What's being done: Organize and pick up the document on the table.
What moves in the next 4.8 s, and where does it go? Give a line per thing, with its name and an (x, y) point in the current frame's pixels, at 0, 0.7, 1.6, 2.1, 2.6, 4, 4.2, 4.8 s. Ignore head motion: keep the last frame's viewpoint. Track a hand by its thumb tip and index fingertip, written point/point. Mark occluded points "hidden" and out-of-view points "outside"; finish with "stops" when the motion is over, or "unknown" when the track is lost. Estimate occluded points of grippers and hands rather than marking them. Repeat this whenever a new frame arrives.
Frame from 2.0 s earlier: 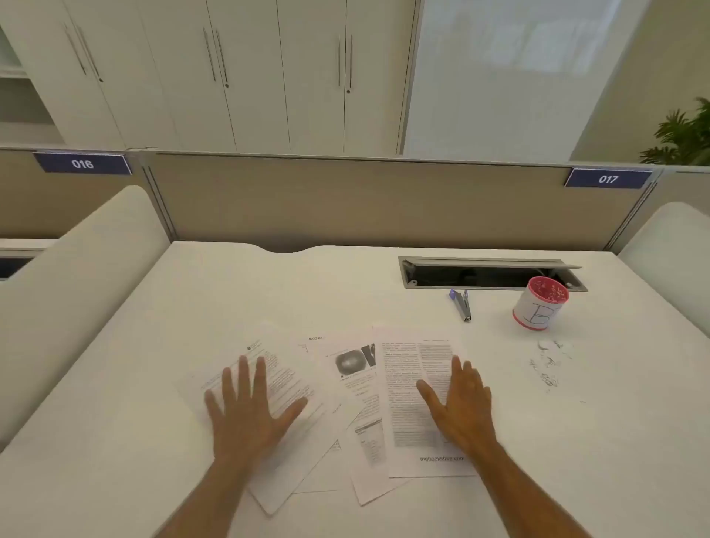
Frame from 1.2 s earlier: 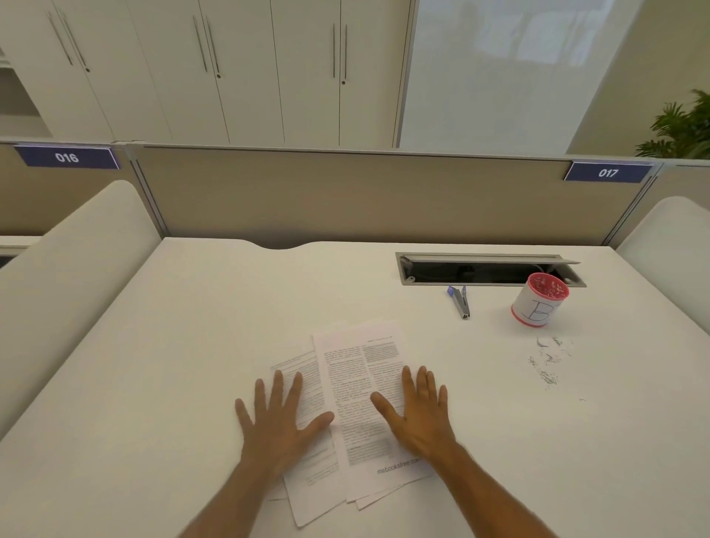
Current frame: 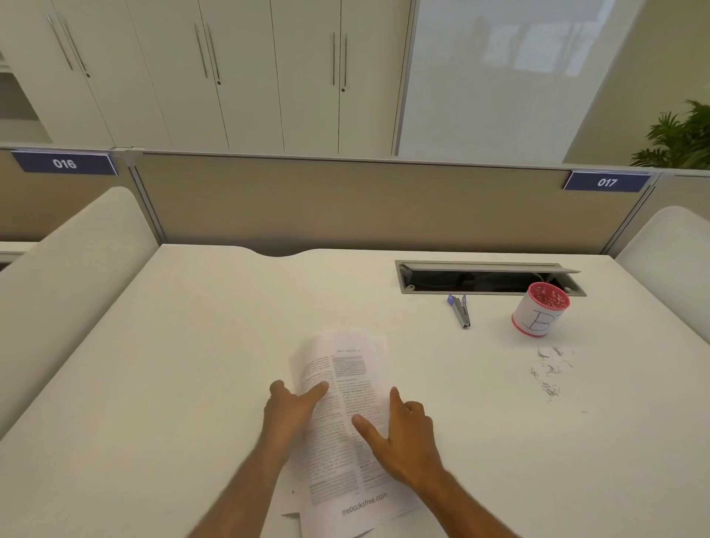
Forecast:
stack of printed white papers: (345, 427) (352, 426) (355, 399) (367, 357) (365, 352) (368, 348) (368, 364) (372, 379)
left hand: (327, 383)/(286, 386) (353, 379)/(355, 392) (326, 376)/(319, 353) (331, 338)/(308, 316) (321, 324)/(307, 309) (286, 369)/(269, 348) (294, 368)/(292, 357) (295, 395)/(294, 380)
right hand: (356, 415)/(394, 385) (356, 410)/(386, 389) (381, 381)/(402, 360) (405, 345)/(427, 313) (407, 343)/(426, 312) (441, 369)/(441, 358) (444, 372)/(442, 362) (440, 400)/(441, 380)

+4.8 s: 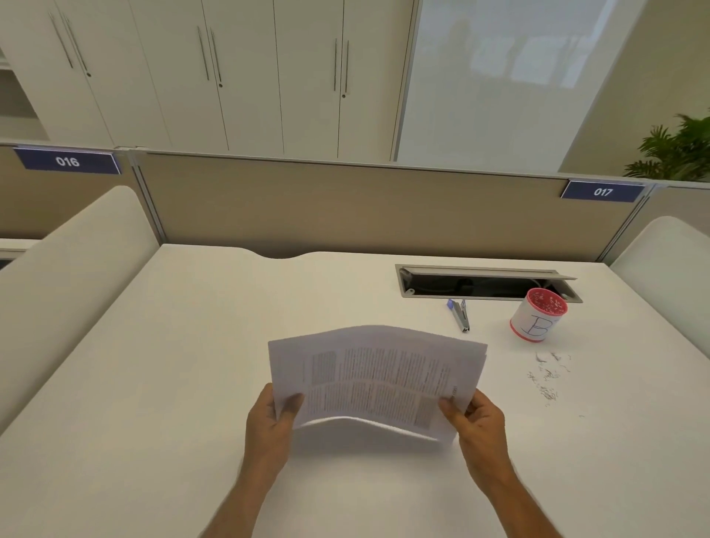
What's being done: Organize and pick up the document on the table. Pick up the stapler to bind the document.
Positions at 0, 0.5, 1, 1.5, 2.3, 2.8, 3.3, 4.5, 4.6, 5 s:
stack of printed white papers: (375, 380) (371, 387) (355, 355) (381, 351) (379, 367) (338, 353) (330, 366) (397, 467) (397, 466) (397, 456)
left hand: (298, 395)/(298, 380) (305, 404)/(296, 380) (304, 396)/(295, 383) (333, 417)/(325, 395) (339, 402)/(330, 385) (325, 399)/(313, 392) (342, 419)/(326, 404) (380, 368)/(375, 389) (380, 369)/(376, 388) (374, 363)/(375, 386)
right hand: (442, 401)/(443, 382) (428, 412)/(436, 390) (444, 407)/(445, 394) (418, 384)/(414, 368) (413, 396)/(417, 380) (420, 420)/(421, 413) (428, 373)/(423, 373) (389, 356)/(392, 369) (389, 356)/(392, 370) (386, 352)/(390, 363)

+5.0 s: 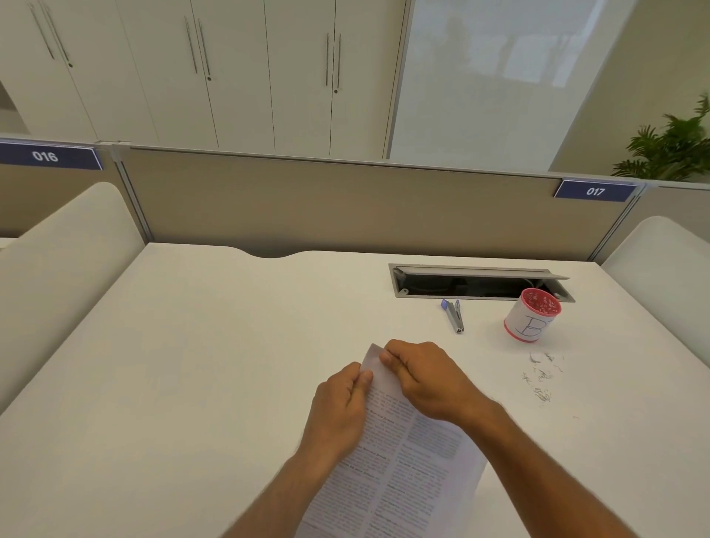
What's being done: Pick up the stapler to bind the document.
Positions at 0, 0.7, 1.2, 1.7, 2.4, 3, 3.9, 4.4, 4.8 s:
stack of printed white papers: (393, 466) (387, 400) (385, 388) (392, 405) (400, 439) (399, 447) stops
small blue and silver stapler: (454, 316) (454, 316) (451, 302) (458, 282) (389, 345) (382, 352) (381, 358) stops
left hand: (368, 369)/(370, 392) (350, 337)/(348, 362) (351, 333)/(349, 356) (356, 342)/(353, 369) (364, 363)/(366, 388) (363, 367)/(369, 389) (362, 370)/(368, 391) (365, 373)/(370, 395) (360, 368)/(365, 391)
right hand: (381, 357)/(385, 368) (456, 308)/(472, 304) (448, 312)/(462, 300) (464, 271)/(441, 273) (371, 360)/(366, 340) (364, 368)/(363, 352) (361, 372)/(360, 357) (364, 376)/(362, 364) (361, 374)/(357, 362)

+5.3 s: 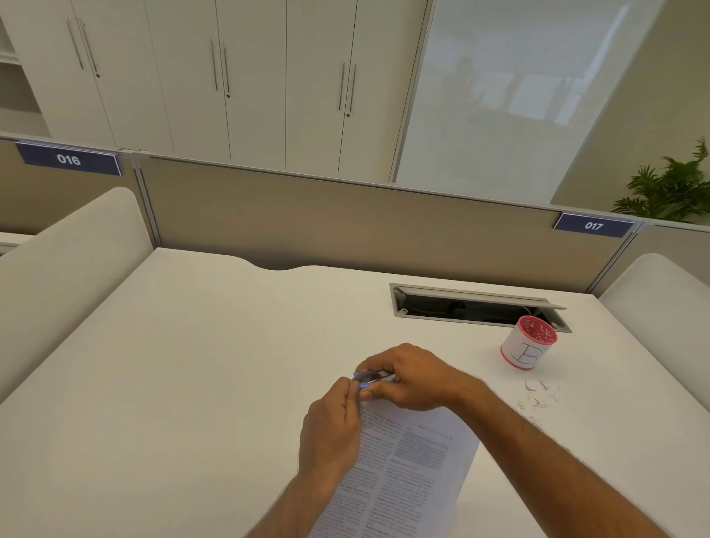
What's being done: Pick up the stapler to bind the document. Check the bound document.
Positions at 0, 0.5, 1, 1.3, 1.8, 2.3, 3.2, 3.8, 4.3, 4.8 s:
stack of printed white papers: (388, 471) (387, 473) (386, 473) (384, 473) (382, 472) (377, 469) (380, 436) (375, 411) (377, 413) (381, 419)
small blue and silver stapler: (375, 378) (375, 379) (374, 379) (373, 379) (371, 379) (372, 377) (459, 337) (446, 338) stops
left hand: (353, 382)/(356, 410) (354, 383)/(358, 408) (351, 383)/(355, 407) (351, 384)/(354, 410) (349, 383)/(355, 404) (348, 378)/(352, 402) (337, 365)/(337, 393) (331, 354)/(332, 379) (334, 354)/(334, 381) (335, 344)/(336, 370)
right hand: (357, 387)/(353, 374) (356, 387)/(352, 374) (355, 386)/(351, 372) (354, 387)/(350, 374) (352, 383)/(349, 373) (351, 384)/(348, 372) (449, 338)/(457, 327) (440, 342)/(453, 342) (455, 327)/(444, 338) (428, 373)/(419, 371)

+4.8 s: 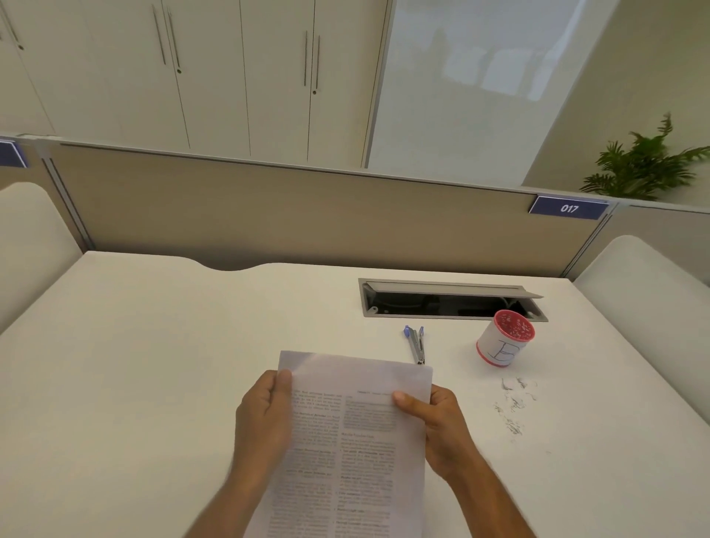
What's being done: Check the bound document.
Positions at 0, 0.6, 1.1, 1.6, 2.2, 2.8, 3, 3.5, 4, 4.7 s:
stack of printed white papers: (339, 455) (345, 394) (355, 441) (353, 452) (350, 450) (356, 464) (360, 441) (366, 435) (351, 422) (356, 465)
left hand: (285, 369)/(288, 398) (369, 387)/(340, 353) (307, 383)/(309, 379) (303, 388)/(305, 387) (300, 380)/(290, 367) (378, 374)/(366, 334) (355, 363)/(354, 347) (316, 366)/(331, 364) (269, 378)/(275, 372) (271, 503)/(251, 495)
right hand: (393, 397)/(385, 390) (373, 362)/(339, 362) (411, 334)/(423, 310) (417, 338)/(410, 331) (415, 334)/(406, 333) (362, 335)/(362, 322) (365, 332)/(349, 329) (401, 338)/(437, 287) (408, 424)/(399, 408) (384, 398)/(379, 384)

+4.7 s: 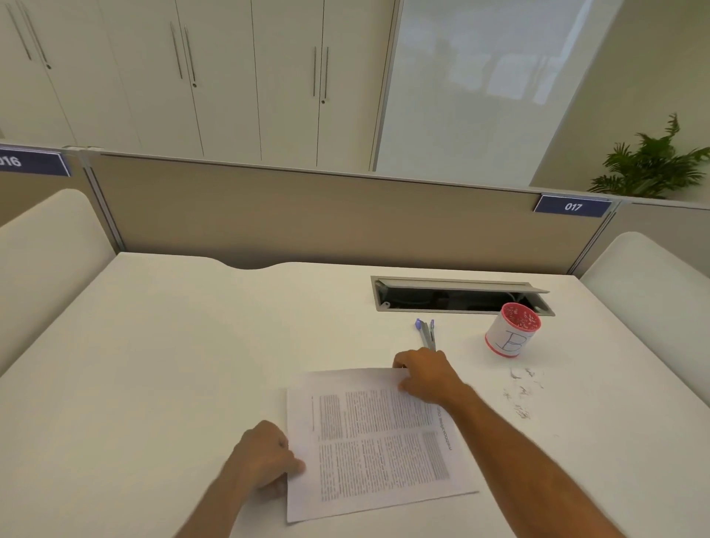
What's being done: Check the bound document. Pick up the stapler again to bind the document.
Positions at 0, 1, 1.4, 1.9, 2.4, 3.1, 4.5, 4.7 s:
stack of printed white papers: (375, 440) (379, 443) (383, 437) (364, 424) (371, 419) stops
small blue and silver stapler: (427, 335) (426, 332) (428, 341) (424, 405) (379, 499) (366, 513) (362, 512) (360, 512)
left hand: (298, 472)/(281, 463) (312, 471)/(327, 426) (313, 499)/(329, 457) (336, 486)/(332, 460) (350, 508)/(341, 459) (352, 514)/(358, 486) (356, 520)/(366, 491) unknown
right hand: (399, 382)/(393, 370) (428, 350)/(437, 356) (442, 344)/(449, 341) (420, 381)/(408, 382) (372, 505)/(362, 489) (362, 509)/(353, 500) (357, 513)/(350, 500) (359, 522)/(355, 507)

